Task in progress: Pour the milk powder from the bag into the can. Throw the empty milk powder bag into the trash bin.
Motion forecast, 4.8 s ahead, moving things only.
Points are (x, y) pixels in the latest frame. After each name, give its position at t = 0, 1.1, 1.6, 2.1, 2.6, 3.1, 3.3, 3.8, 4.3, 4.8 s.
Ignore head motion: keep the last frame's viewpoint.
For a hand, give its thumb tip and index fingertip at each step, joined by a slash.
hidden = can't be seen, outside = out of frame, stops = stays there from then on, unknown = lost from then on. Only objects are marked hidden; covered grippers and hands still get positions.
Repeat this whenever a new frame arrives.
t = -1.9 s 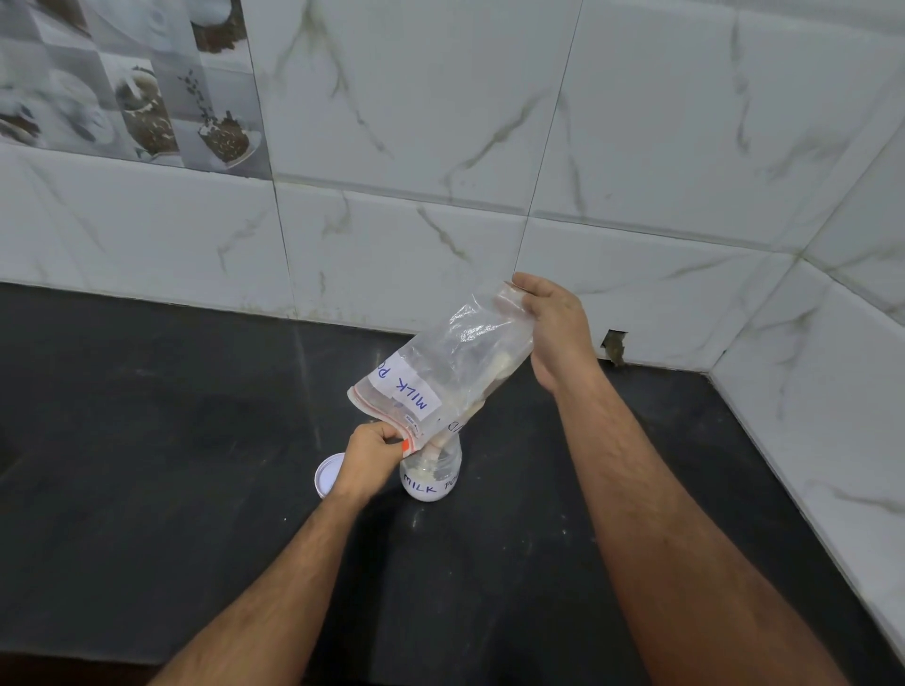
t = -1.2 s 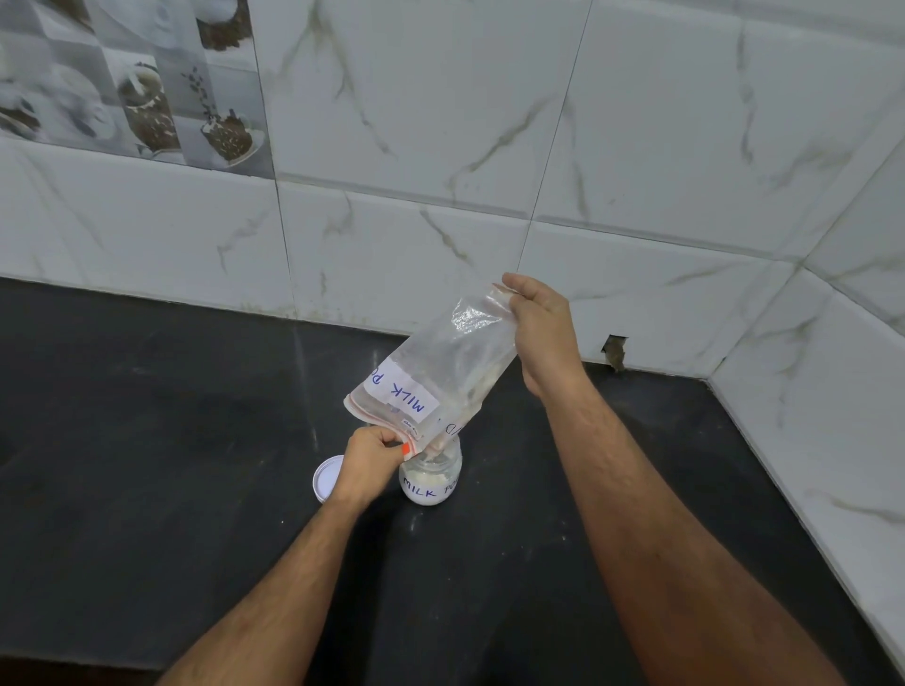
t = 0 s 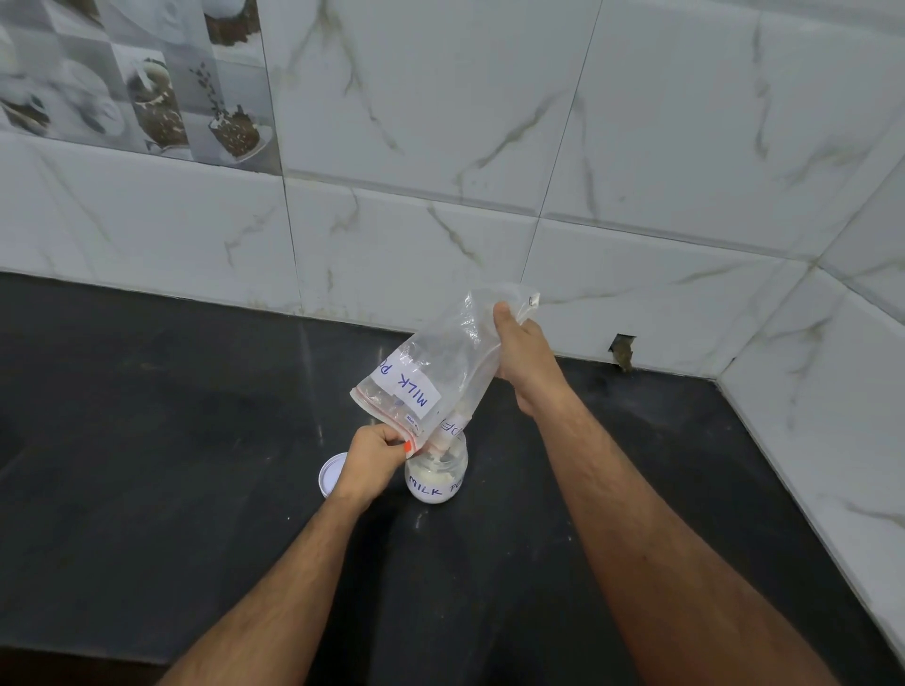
clear zip bag labeled milk powder: (443, 368) (433, 355) (440, 356) (449, 359) (487, 357) (517, 388) (539, 396) (605, 428) (598, 420) (629, 380)
left hand: (425, 444)/(420, 448) (431, 437)/(433, 428) (433, 434)/(430, 423) (442, 435)/(435, 419) (460, 430)/(450, 405) (415, 383)/(389, 370) (417, 351)/(422, 371) (534, 403)/(537, 400) (525, 411)/(531, 412) (563, 347)/(563, 352)
right hand: (496, 302)/(468, 320) (479, 299)/(446, 318) (490, 300)/(456, 320) (503, 301)/(473, 316) (511, 340)/(508, 336) (547, 400)/(543, 387) (571, 402)/(567, 387) (622, 431)/(624, 434) (651, 432)/(641, 435) (692, 353)/(681, 353)

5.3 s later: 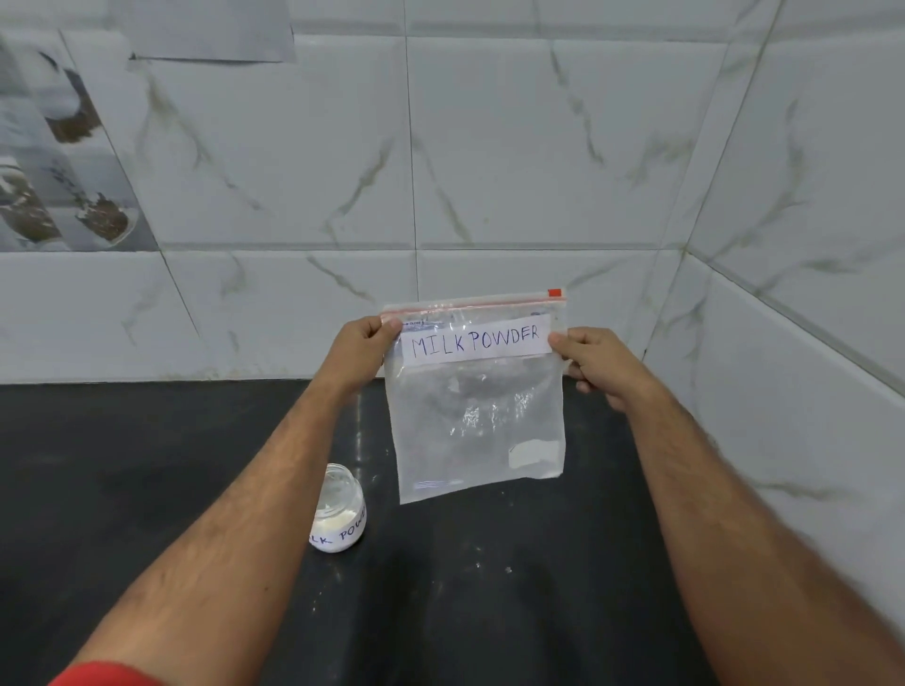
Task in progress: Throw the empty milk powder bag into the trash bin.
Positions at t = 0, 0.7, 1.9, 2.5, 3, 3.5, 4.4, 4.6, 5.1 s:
clear zip bag labeled milk powder: (475, 395) (501, 367) (494, 437) (504, 582) outside outside outside outside outside
left hand: (396, 319)/(398, 345) (440, 362)/(445, 338) (422, 408)/(425, 399) (461, 471)/(498, 527) (591, 673)/(605, 632) outside outside outside outside
right hand: (550, 336)/(548, 357) (561, 381)/(549, 349) (576, 394)/(572, 386) (640, 522)/(618, 508) outside outside outside outside outside

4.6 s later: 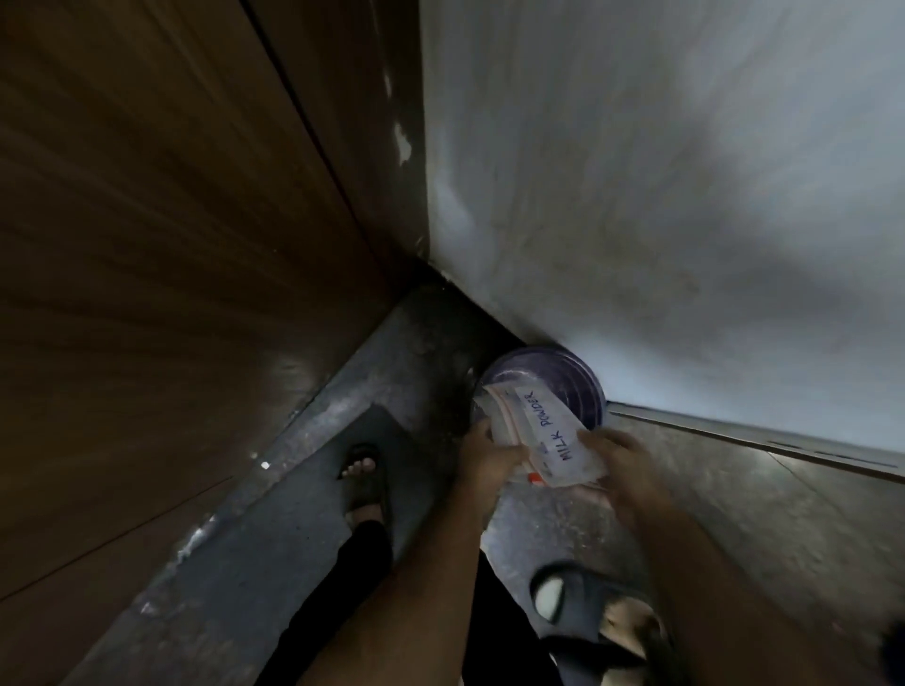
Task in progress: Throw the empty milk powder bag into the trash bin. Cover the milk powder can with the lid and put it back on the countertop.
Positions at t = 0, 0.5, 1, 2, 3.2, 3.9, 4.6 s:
clear zip bag labeled milk powder: (540, 430) (532, 422) (544, 429) outside hidden hidden hidden
left hand: (532, 453)/(508, 425) (528, 441)/(505, 421) (529, 436)/(515, 419) (320, 320)/(285, 126) unknown
right hand: (578, 437)/(580, 437) (556, 442)/(553, 432) (567, 435)/(570, 429) (437, 199)/(496, 90) unknown

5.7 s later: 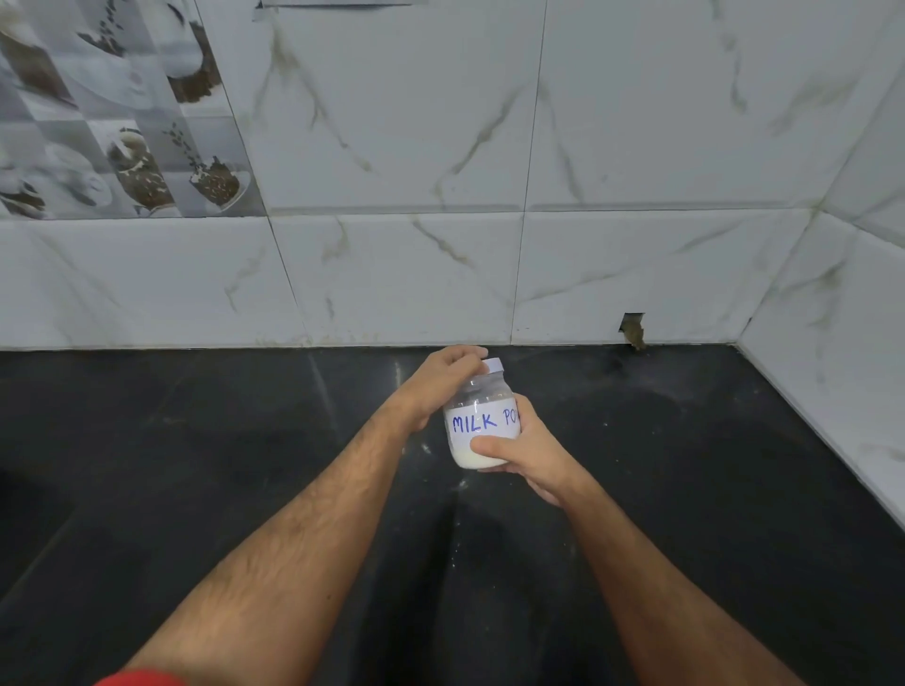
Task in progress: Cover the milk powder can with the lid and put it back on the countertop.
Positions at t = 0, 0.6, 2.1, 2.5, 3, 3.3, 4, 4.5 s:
clear jar labeled milk powder: (481, 420) (498, 409) (528, 402) (515, 407) (515, 402) (510, 417) (528, 455) (535, 449)
round white jar lid: (481, 366) (486, 362) (527, 354) (512, 359) (516, 351) (513, 365) (525, 413) (542, 415)
left hand: (478, 362)/(490, 356) (509, 349)/(505, 376) (496, 352)/(491, 343) (547, 349)/(520, 354) (546, 351)/(529, 353) (537, 347)/(510, 346) (511, 427)/(514, 432) (524, 436)/(518, 417)
right hand: (466, 446)/(484, 402) (470, 445)/(511, 379) (507, 421)/(545, 378) (491, 423)/(532, 373) (491, 419)/(523, 372) (485, 437)/(518, 391) (526, 475)/(532, 443) (546, 472)/(551, 428)

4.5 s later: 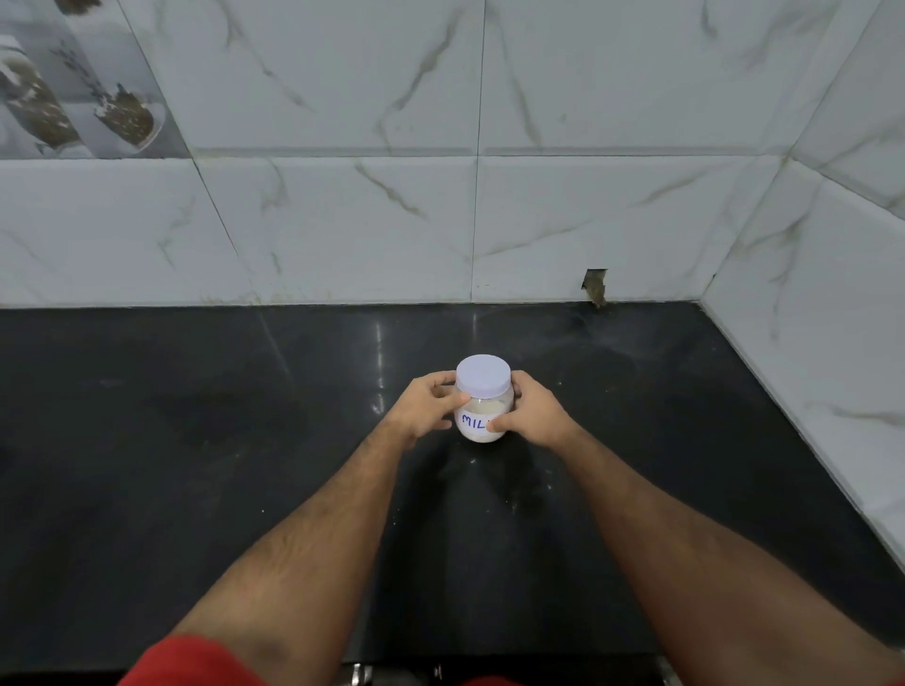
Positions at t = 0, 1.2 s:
left hand: (469, 396)/(465, 377) (455, 410)/(456, 367)
right hand: (491, 431)/(500, 387) (489, 418)/(507, 369)

